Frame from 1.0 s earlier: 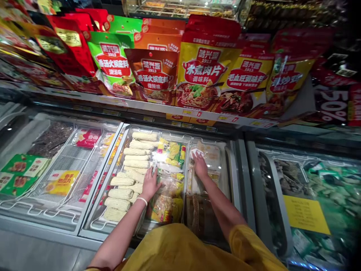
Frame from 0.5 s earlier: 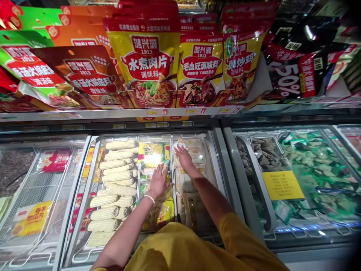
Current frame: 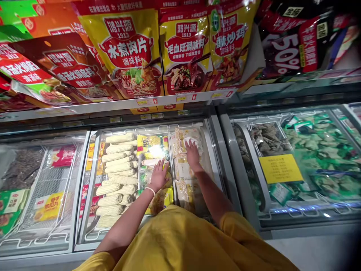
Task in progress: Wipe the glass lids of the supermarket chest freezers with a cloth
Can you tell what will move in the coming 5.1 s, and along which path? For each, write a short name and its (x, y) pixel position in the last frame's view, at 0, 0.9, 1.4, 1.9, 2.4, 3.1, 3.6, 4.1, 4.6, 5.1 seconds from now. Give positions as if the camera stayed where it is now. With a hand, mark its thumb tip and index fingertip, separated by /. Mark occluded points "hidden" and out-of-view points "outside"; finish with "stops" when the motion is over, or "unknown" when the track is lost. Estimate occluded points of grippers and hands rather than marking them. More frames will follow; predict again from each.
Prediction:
white cloth: (190, 142) (189, 194) (194, 214) (172, 204) (142, 199) (121, 219) (188, 216) (260, 236) (260, 221) (283, 211)
left hand: (168, 178)/(168, 163) (164, 229)/(161, 213) (146, 238)/(148, 222) (117, 240)/(119, 224) (106, 238)/(107, 223) (104, 240)/(107, 240) (147, 228)/(151, 223) (227, 244)/(230, 235) (248, 235)/(250, 226) (278, 221)/(279, 215)
right hand: (190, 152)/(186, 141) (192, 206)/(181, 195) (191, 227)/(189, 210) (171, 217)/(166, 201) (144, 211)/(136, 198) (128, 226)/(118, 220) (186, 227)/(182, 211) (262, 253)/(253, 233) (271, 239)/(259, 223) (293, 227)/(279, 213)

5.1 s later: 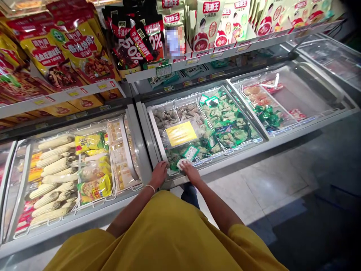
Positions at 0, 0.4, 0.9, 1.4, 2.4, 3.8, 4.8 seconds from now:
white cloth: (182, 163) (189, 168) (193, 166) (185, 156) (176, 142) (172, 125) (170, 117)
left hand: (165, 168)/(169, 164) (183, 170)/(184, 163) (182, 173)/(183, 166) (170, 163)/(170, 155) (166, 162)/(164, 153) (171, 140)/(169, 133) (173, 132)/(168, 125)
right hand: (187, 172)/(179, 166) (194, 173)/(187, 170) (199, 170)/(191, 170) (192, 161)/(183, 160) (182, 146)/(174, 146) (179, 126)/(170, 125) (177, 120)/(168, 119)

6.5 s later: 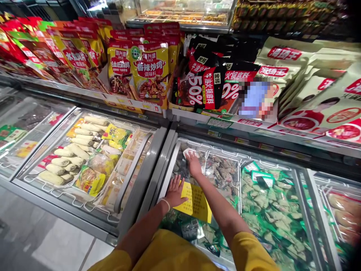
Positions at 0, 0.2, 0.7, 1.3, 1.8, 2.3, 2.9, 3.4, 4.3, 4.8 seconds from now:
white cloth: (190, 154) (185, 150) (202, 147) (232, 185) (248, 209) (252, 228) (223, 244) (206, 256) outside (259, 270)
left hand: (188, 199)/(184, 179) (187, 198)/(183, 178) (187, 197)/(183, 179) (190, 217)/(195, 201) (192, 234)/(198, 219) (192, 246)/(199, 231) (188, 255)/(198, 240) (185, 251)/(196, 239) (191, 254)/(196, 239) (197, 258)/(195, 238)
right hand: (192, 162)/(185, 154) (188, 158)/(180, 152) (204, 156)/(199, 147) (231, 197)/(224, 183) (245, 220)/(239, 202) (246, 244)/(243, 222) (219, 262)/(221, 239) outside/(204, 254) outside outside/(251, 270)

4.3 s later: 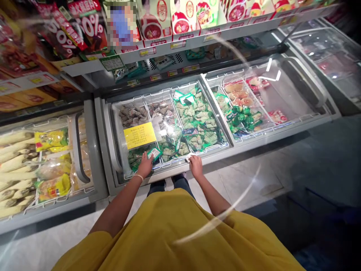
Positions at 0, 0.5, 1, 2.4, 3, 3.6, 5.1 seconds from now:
white cloth: (190, 157) (189, 143) (180, 137) (174, 114) (166, 101) (166, 99) (160, 100)
left hand: (152, 164)/(153, 155) (156, 163)/(152, 156) (157, 161)/(155, 155) (169, 134)/(162, 125) (167, 130)/(162, 121) (168, 131)/(160, 122) (165, 132)/(160, 121)
right hand: (190, 162)/(186, 160) (190, 148)/(186, 147) (183, 139)/(179, 139) (176, 116)/(172, 116) (169, 102)/(166, 102) (169, 100)/(166, 100) (163, 103)/(160, 103)

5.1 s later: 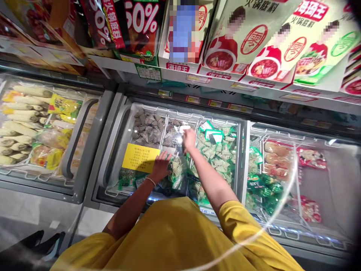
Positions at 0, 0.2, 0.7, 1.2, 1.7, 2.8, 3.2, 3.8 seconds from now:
white cloth: (184, 129) (169, 140) (188, 143) (218, 174) (228, 184) (228, 222) (195, 216) (201, 220)
left hand: (169, 170)/(171, 154) (169, 170)/(171, 156) (170, 170)/(170, 156) (185, 191)/(190, 177) (189, 202)/(191, 187) (188, 207)/(191, 192) (188, 211)/(191, 197) (187, 226)/(190, 213)
right hand: (185, 135)/(182, 131) (174, 143)/(169, 141) (191, 149)/(187, 145) (217, 183)/(212, 176) (229, 192)/(223, 184) (228, 230)/(223, 224) (197, 222)/(193, 222) (204, 227)/(198, 224)

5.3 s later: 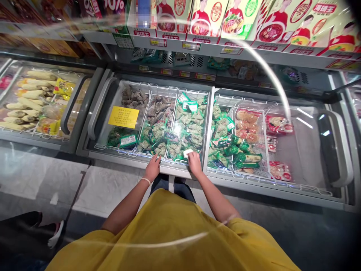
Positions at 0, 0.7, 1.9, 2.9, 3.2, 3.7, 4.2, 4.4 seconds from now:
white cloth: (188, 154) (177, 138) (204, 123) (198, 123) (178, 128) (173, 126) (189, 117) (198, 116)
left hand: (159, 164)/(161, 156) (155, 153)/(160, 147) (175, 144)/(180, 137) (175, 145)/(183, 139) (173, 145)/(179, 139) (166, 140)/(167, 131) (173, 135)/(170, 123) (180, 131)/(177, 119)
right hand: (191, 158)/(186, 155) (178, 143)/(176, 142) (207, 127)/(203, 125) (201, 126)/(197, 124) (181, 130)/(177, 129) (176, 127)/(173, 128) (192, 119)/(188, 118) (201, 118)/(197, 116)

